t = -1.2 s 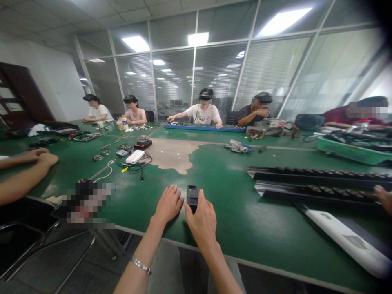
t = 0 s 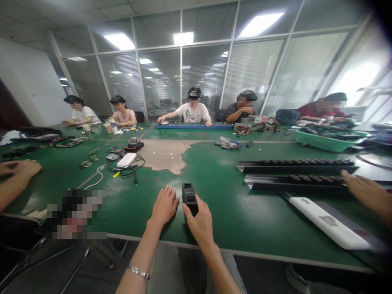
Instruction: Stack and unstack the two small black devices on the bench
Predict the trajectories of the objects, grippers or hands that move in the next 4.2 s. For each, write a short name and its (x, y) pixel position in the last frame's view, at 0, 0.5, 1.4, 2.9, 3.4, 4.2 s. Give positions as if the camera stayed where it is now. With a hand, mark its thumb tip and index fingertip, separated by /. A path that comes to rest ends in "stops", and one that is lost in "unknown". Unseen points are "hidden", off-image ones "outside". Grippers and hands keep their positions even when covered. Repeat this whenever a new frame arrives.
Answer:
black plastic device casing: (189, 197) (205, 196) stops
left hand: (178, 199)/(177, 191) (179, 199)/(177, 191) (180, 201)/(183, 192) (192, 216)/(185, 190) (190, 213)/(185, 189) (189, 212)/(184, 192)
right hand: (186, 204)/(193, 194) (202, 202)/(210, 193) (203, 206)/(214, 193) (204, 211)/(217, 189) (203, 209)/(217, 188) (204, 208)/(216, 192)

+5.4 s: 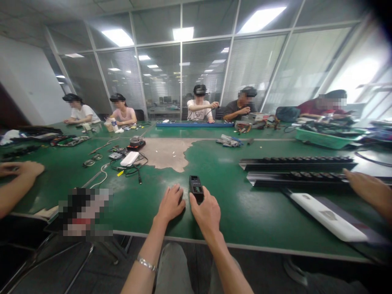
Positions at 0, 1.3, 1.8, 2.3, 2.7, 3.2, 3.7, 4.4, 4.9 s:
black plastic device casing: (196, 188) (195, 195) (194, 193) (210, 191) (213, 196) (213, 196) (213, 196) (212, 196) (197, 190)
right hand: (194, 194)/(203, 187) (193, 203)/(199, 195) (191, 199)/(199, 193) (207, 197)/(214, 191) (210, 200)/(218, 195) (209, 202)/(225, 192) (209, 202)/(223, 192) (210, 203)/(220, 195) (196, 195)/(207, 188)

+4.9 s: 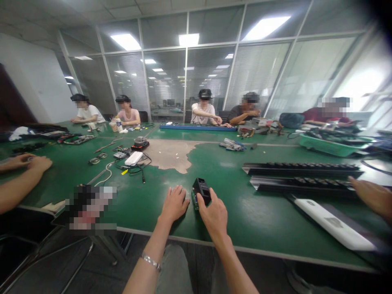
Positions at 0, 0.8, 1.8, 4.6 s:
black plastic device casing: (202, 191) (196, 196) (197, 197) (221, 201)
right hand: (201, 196)/(211, 189) (190, 203)/(204, 191) (192, 204)/(205, 193) (233, 207)/(241, 191)

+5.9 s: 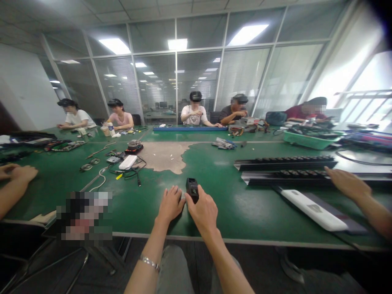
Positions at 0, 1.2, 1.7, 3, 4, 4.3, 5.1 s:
black plastic device casing: (192, 189) (194, 192) (195, 194) (193, 192) (209, 195) stops
right hand: (190, 194)/(199, 185) (190, 199)/(203, 186) (192, 200)/(202, 189) (189, 199)/(200, 189) (205, 201)/(216, 193) stops

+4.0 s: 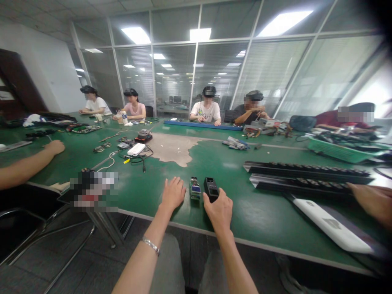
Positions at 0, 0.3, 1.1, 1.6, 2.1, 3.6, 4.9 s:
black plastic device casing: (211, 189) (211, 189) (211, 189) (209, 185) (193, 182) (194, 185) (211, 188)
right hand: (207, 194)/(219, 188) (208, 193)/(220, 185) (209, 195)/(218, 187) (209, 189)/(215, 181) (191, 187)/(201, 177) (190, 190)/(202, 184) (206, 194)/(223, 187)

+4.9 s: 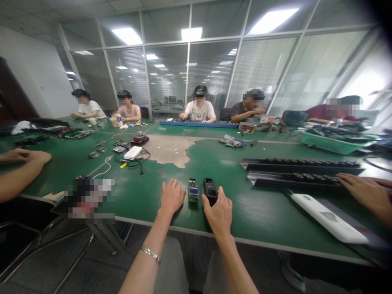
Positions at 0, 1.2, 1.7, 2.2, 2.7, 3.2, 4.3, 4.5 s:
black plastic device casing: (210, 189) (194, 184) (191, 186) (192, 189) (193, 188) (193, 186) (209, 190) (209, 190)
right hand: (206, 195)/(221, 187) (192, 189)/(200, 180) (189, 190)/(202, 180) (186, 194)/(203, 184) (190, 193)/(200, 186) (190, 190)/(199, 185) (207, 196)/(217, 188) (207, 197)/(221, 188)

